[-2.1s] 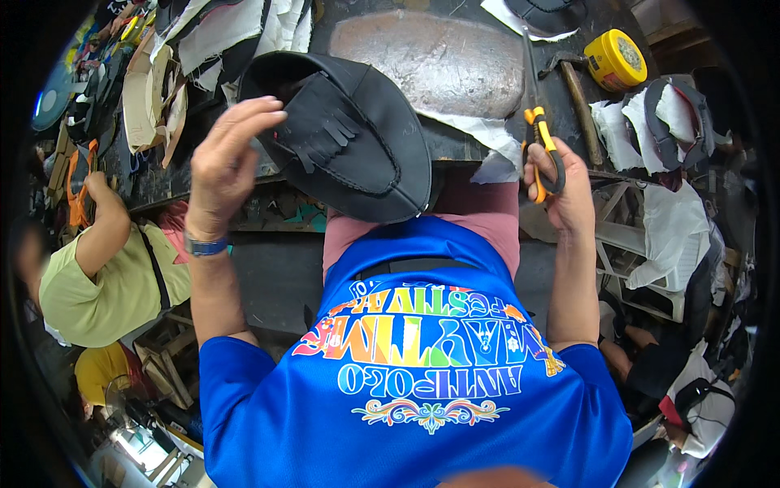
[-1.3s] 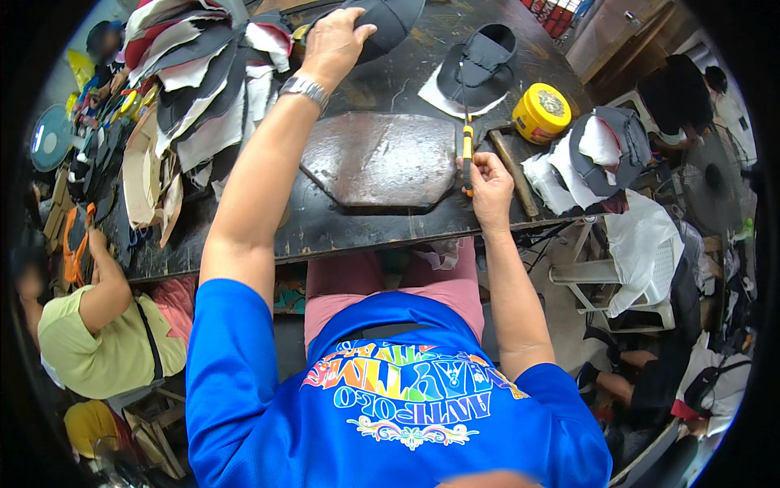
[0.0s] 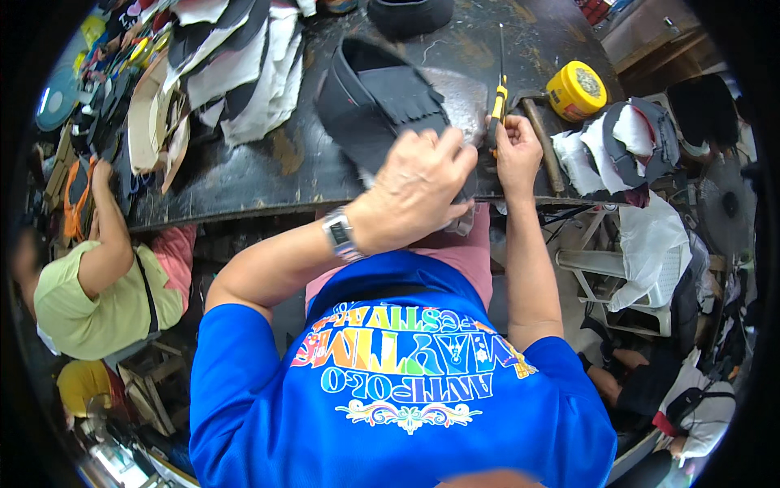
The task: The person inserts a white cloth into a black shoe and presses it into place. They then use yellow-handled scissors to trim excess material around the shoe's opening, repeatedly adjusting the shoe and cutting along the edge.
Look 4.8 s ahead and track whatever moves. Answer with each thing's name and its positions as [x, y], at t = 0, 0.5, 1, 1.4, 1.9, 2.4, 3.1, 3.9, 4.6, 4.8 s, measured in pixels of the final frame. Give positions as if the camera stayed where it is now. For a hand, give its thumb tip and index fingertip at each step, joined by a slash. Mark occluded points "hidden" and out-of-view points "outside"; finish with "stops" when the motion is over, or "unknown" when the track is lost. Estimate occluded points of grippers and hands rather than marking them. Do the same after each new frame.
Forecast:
black shoe upper with white lining: [384, 116] [405, 135] [453, 129] [403, 162] [396, 166] [399, 166] [389, 169] [378, 183] [379, 189] [372, 190]
left hand: [459, 197]/[466, 154] [389, 65]/[406, 57] [369, 125]/[364, 115] [330, 169]/[343, 159] [355, 143]/[371, 120] [360, 144]/[373, 120] [371, 115]/[367, 82] [378, 121]/[374, 119] [365, 145]/[352, 138] [355, 153]/[348, 155]
right hand: [493, 119]/[496, 124] [500, 122]/[519, 117] [546, 175]/[496, 134] [457, 175]/[427, 153] [459, 145]/[438, 133] [472, 124]/[440, 118] [441, 110]/[442, 94] [410, 147]/[404, 133] [406, 158]/[402, 122] [398, 166]/[401, 123]

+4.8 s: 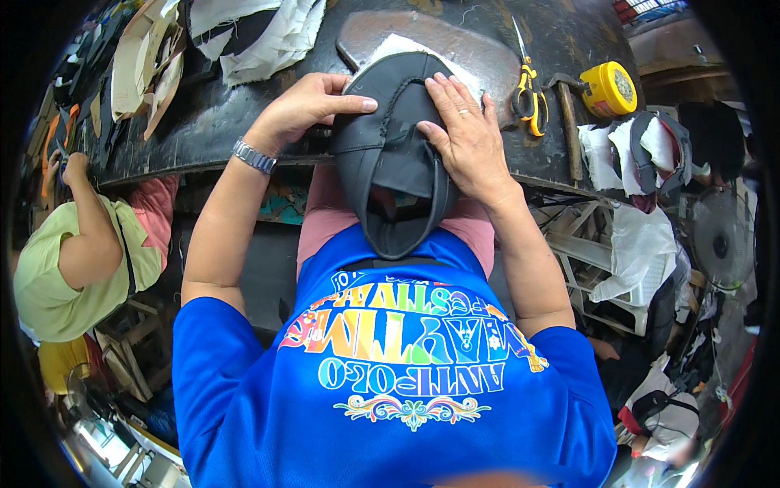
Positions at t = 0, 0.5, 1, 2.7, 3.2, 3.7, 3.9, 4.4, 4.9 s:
black shoe upper with white lining: [392, 149] [394, 148] [408, 148] [405, 150] [400, 150] [390, 140] [386, 139] [389, 144] [389, 148]
yellow-handled scissors: [526, 81] [526, 81] [525, 75] [490, 124] [503, 189] [503, 186] [495, 187] [475, 191] [475, 192]
left hand: [377, 106]/[366, 107] [402, 90]/[400, 81] [397, 92]/[385, 51] [397, 91]/[385, 52] [387, 91]/[386, 63] [356, 75]/[363, 54] [339, 70]/[346, 53] [337, 73]/[344, 58] [344, 76]/[350, 57]
right hand: [422, 126]/[432, 82] [421, 127]/[433, 79] [532, 93]/[544, 78] [502, 142]/[502, 113] [500, 212]/[503, 204] [494, 215]/[497, 215] [486, 216]/[485, 214] [484, 235]/[443, 210] [487, 233]/[449, 216]

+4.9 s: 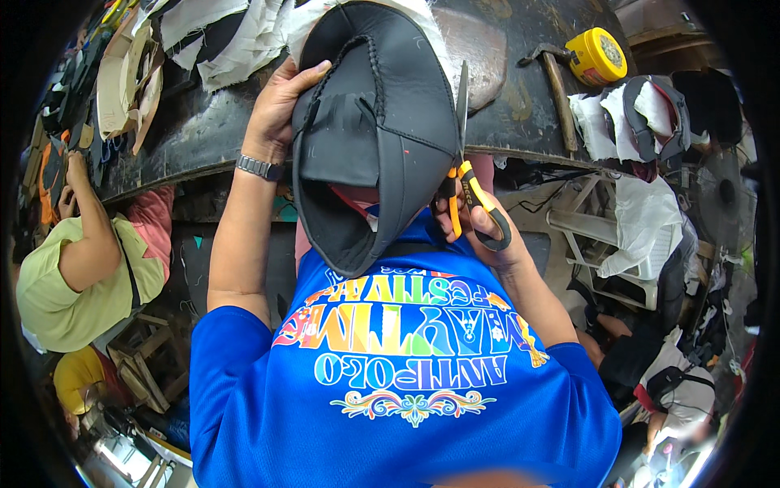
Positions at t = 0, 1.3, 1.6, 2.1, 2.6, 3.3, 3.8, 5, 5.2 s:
black shoe upper with white lining: [372, 134] [365, 137] [362, 140] [366, 144] [366, 148] [347, 160] [338, 175] [337, 189] [333, 193]
yellow-handled scissors: [464, 171] [460, 177] [456, 169] [457, 166] [457, 160] [466, 175] [468, 184] [491, 188] [495, 195]
left hand: [319, 68]/[323, 49] [317, 66]/[325, 49] [319, 68]/[329, 50] [329, 74]/[341, 51] [340, 74]/[353, 58] [343, 85]/[357, 70] [350, 106]/[372, 85] [373, 145]/[404, 125] [374, 153]/[403, 135]
right hand: [478, 211]/[440, 198] [472, 212]/[446, 215] [471, 202]/[441, 204] [465, 197]/[449, 203] [467, 185]/[453, 200] [483, 202]/[465, 213] [494, 216]/[470, 220] [519, 228]/[499, 219] [516, 231]/[511, 223]

